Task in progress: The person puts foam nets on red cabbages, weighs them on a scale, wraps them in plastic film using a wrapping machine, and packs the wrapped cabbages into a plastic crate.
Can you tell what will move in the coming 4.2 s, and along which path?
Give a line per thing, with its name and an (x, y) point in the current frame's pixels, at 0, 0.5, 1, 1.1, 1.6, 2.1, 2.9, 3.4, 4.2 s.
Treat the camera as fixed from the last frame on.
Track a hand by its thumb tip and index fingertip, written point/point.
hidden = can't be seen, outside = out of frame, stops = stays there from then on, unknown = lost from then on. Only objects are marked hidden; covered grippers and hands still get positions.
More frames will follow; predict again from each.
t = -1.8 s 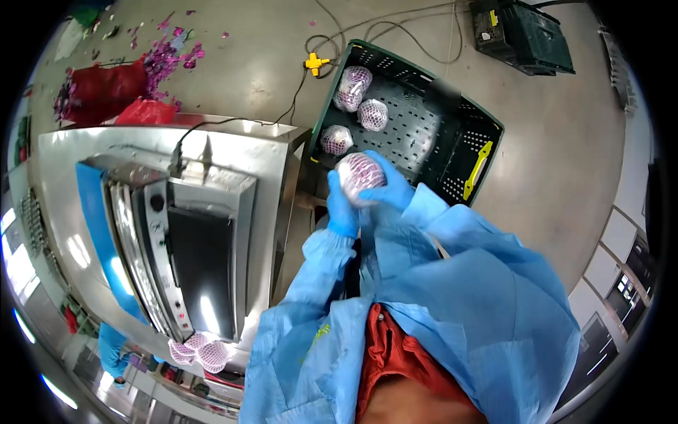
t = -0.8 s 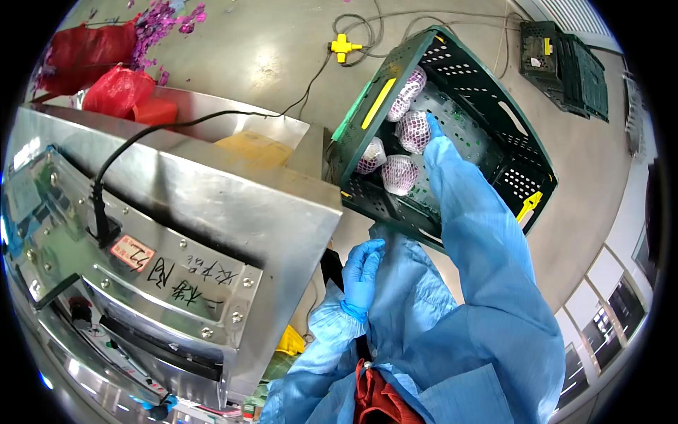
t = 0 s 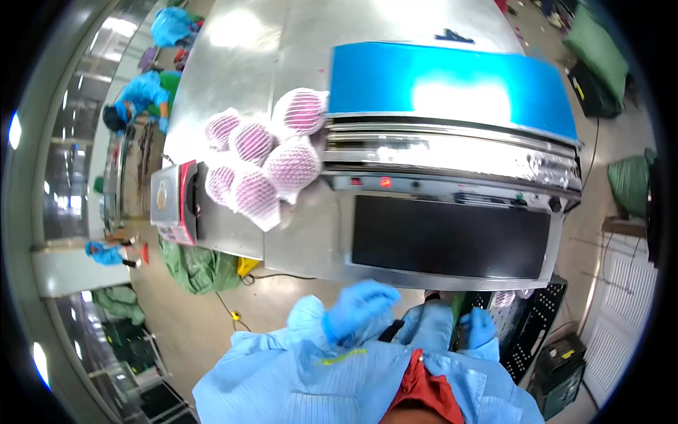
red cabbage in white foam net: (255, 195) (241, 184) (241, 144) (317, 95) (472, 74) (458, 85) (456, 85) (456, 85) (456, 245)
clear plastic wrapping film: (456, 159) (456, 159) (456, 159) (456, 159) (456, 159) (456, 159) (469, 168) (462, 72) (459, 199)
left hand: (386, 304)/(393, 295) (232, 195)/(251, 187) (212, 164)/(237, 141) (272, 108)/(306, 91) (436, 51)/(441, 63) (433, 97)/(419, 79) (381, 137)/(385, 147) (359, 21)/(360, 13) (429, 218)/(437, 238)
right hand: (474, 311)/(467, 317) (238, 202)/(251, 161) (243, 176)/(270, 99) (300, 110)/(354, 40) (491, 36)/(474, 53) (478, 46)/(475, 43) (554, 160)/(555, 175) (556, 20)/(547, 22) (494, 222)/(481, 239)

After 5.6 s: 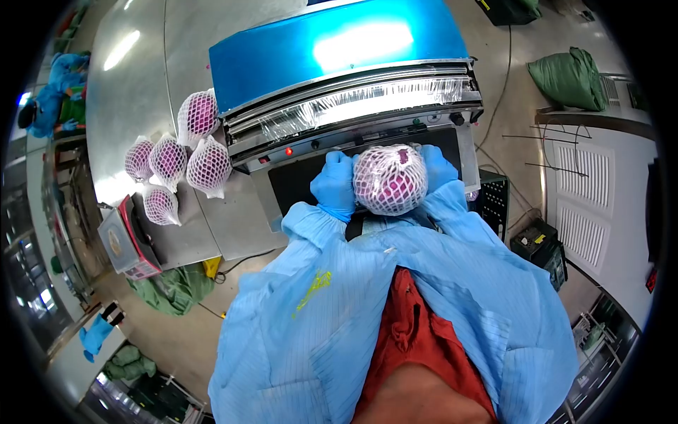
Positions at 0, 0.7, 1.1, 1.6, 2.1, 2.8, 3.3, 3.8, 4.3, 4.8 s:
red cabbage in white foam net: (390, 180) (365, 236) (373, 269) (399, 278) (460, 253) (431, 237) (466, 243) hidden hidden hidden
red cabbage in white foam net: (209, 166) (209, 166) (209, 166) (209, 166) hidden hidden hidden (204, 173) (196, 169) (345, 43)
left hand: (358, 161)/(351, 164) (363, 211)/(391, 202) (370, 264)/(400, 235) (394, 266)/(413, 252) (457, 237)/(451, 242) (432, 238)/(429, 240) (394, 247)/(399, 244) (190, 231)/(194, 223) (166, 195)/(170, 178) (315, 38)/(315, 46)
right hand: (422, 160)/(428, 160) (398, 199)/(405, 187) (368, 234)/(371, 219) (398, 245)/(389, 230) (475, 259)/(468, 246) (439, 236)/(438, 244) (429, 238)/(430, 236) (197, 200)/(198, 164) (182, 187)/(198, 139) (339, 0)/(344, 11)

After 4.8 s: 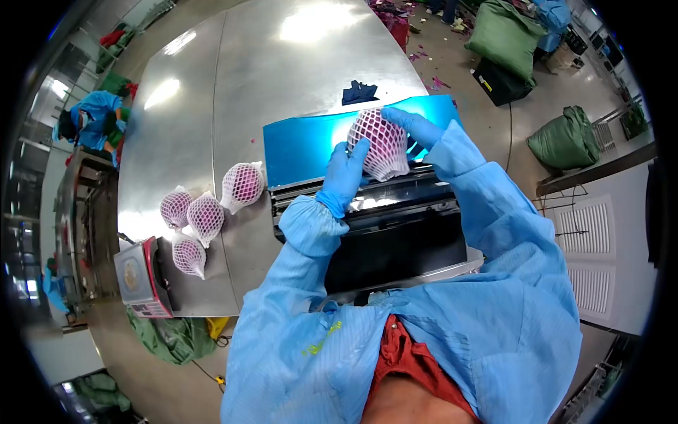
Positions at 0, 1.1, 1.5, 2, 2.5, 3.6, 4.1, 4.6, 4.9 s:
red cabbage in white foam net: (378, 142) (369, 139) (369, 139) (373, 141) (390, 261) (386, 266) (394, 271) (391, 300) (397, 314)
clear plastic wrapping film: (392, 196) (378, 198) (375, 129) (370, 159) (387, 226) (382, 189) stops
left hand: (361, 139)/(357, 143) (316, 199)/(319, 207) (283, 145)/(280, 127) (355, 133)/(357, 133) (363, 268)/(364, 262) (324, 258)/(331, 266) (371, 249)/(374, 249) (388, 278)/(399, 269) (395, 305)/(410, 289)
right hand: (381, 110)/(380, 116) (447, 172)/(446, 184) (491, 84)/(482, 96) (393, 142)/(393, 117) (431, 272)/(421, 229) (439, 231)/(441, 240) (401, 235)/(406, 234) (406, 263)/(411, 262) (423, 260)/(420, 264)

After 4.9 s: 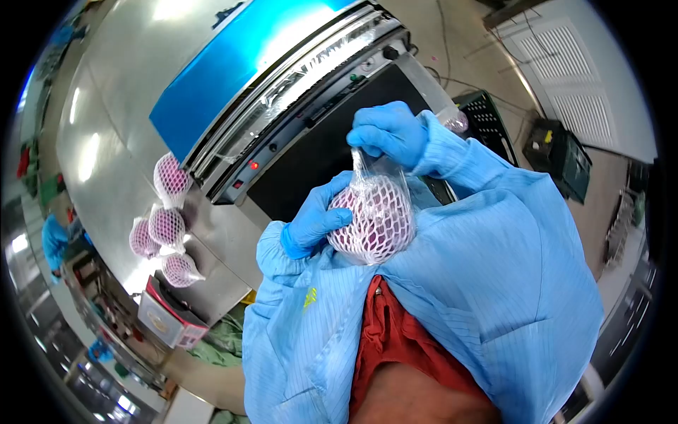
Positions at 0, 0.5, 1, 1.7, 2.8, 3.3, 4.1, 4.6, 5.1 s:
red cabbage in white foam net: (371, 217) (406, 225) (466, 179) (452, 168) hidden hidden hidden hidden hidden
red cabbage in white foam net: (180, 269) (180, 269) hidden hidden (179, 265) (172, 262) (232, 57) stops
clear plastic wrapping film: (297, 85) (297, 85) (297, 85) (297, 85) (297, 85) (297, 85) (297, 85) (290, 101) (261, 84)
left hand: (349, 214)/(370, 180) (412, 210)/(403, 161) (447, 160)/(455, 167) (455, 172)/(455, 174) (174, 273)/(173, 271) (170, 285)/(163, 271) (206, 66)/(207, 66) (222, 159)/(229, 160) (148, 190)/(159, 191)
right hand: (352, 141)/(357, 146) (369, 189)/(360, 188) (482, 178)/(487, 155) (457, 168)/(453, 169) (182, 273)/(186, 244) (199, 283)/(177, 237) (264, 43)/(269, 27) (352, 34)/(360, 46) outside

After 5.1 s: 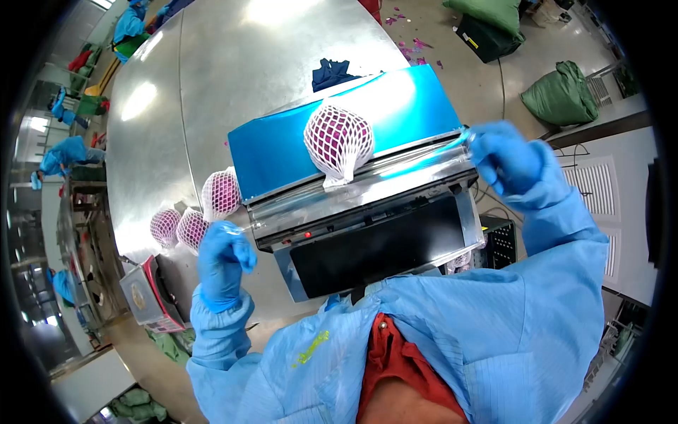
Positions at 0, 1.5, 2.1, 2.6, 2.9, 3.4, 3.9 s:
red cabbage in white foam net: (339, 139) (368, 249) (379, 254) (394, 254) (379, 280) (374, 321) (404, 334)
clear plastic wrapping film: (355, 182) (366, 211) (361, 183) stops
left hand: (226, 229)/(237, 236) (320, 285)/(323, 272) (309, 256)/(317, 264) (362, 229)/(367, 227) (356, 249)/(377, 246) (367, 318)/(391, 290) (404, 331)/(412, 298)
right hand: (478, 146)/(486, 163) (424, 245)/(408, 239) (433, 225)/(431, 242) (402, 228)/(410, 229) (398, 253)/(403, 252) (372, 296)/(381, 285) (399, 308)/(400, 303)

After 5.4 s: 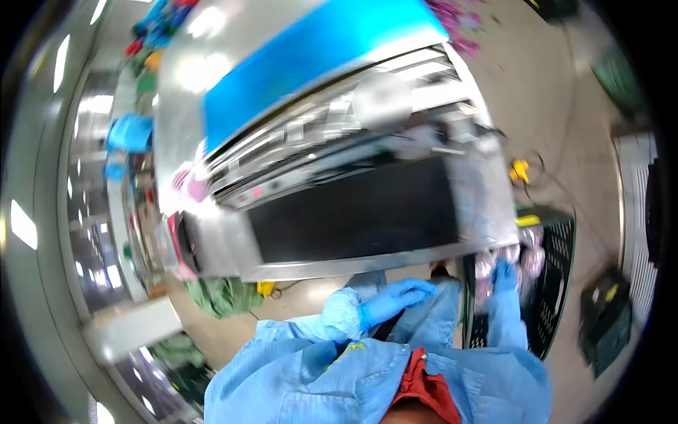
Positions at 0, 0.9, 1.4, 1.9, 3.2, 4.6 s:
red cabbage in white foam net: hidden (192, 192) (204, 98) (237, 82) (233, 75) (293, 233)
clear plastic wrapping film: (333, 135) (333, 135) (333, 135) (333, 135) (279, 68) (342, 174)
left hand: (422, 295)/(431, 290) (184, 199)/(195, 189) (196, 113)/(210, 97) (210, 112)/(221, 99) (205, 110)/(194, 75) (259, 255)/(258, 246)
right hand: (499, 265)/(497, 263) (186, 203)/(202, 178) (186, 92)/(213, 83) (231, 75)/(283, 47) (243, 14)/(251, 6) (378, 243)/(343, 233)

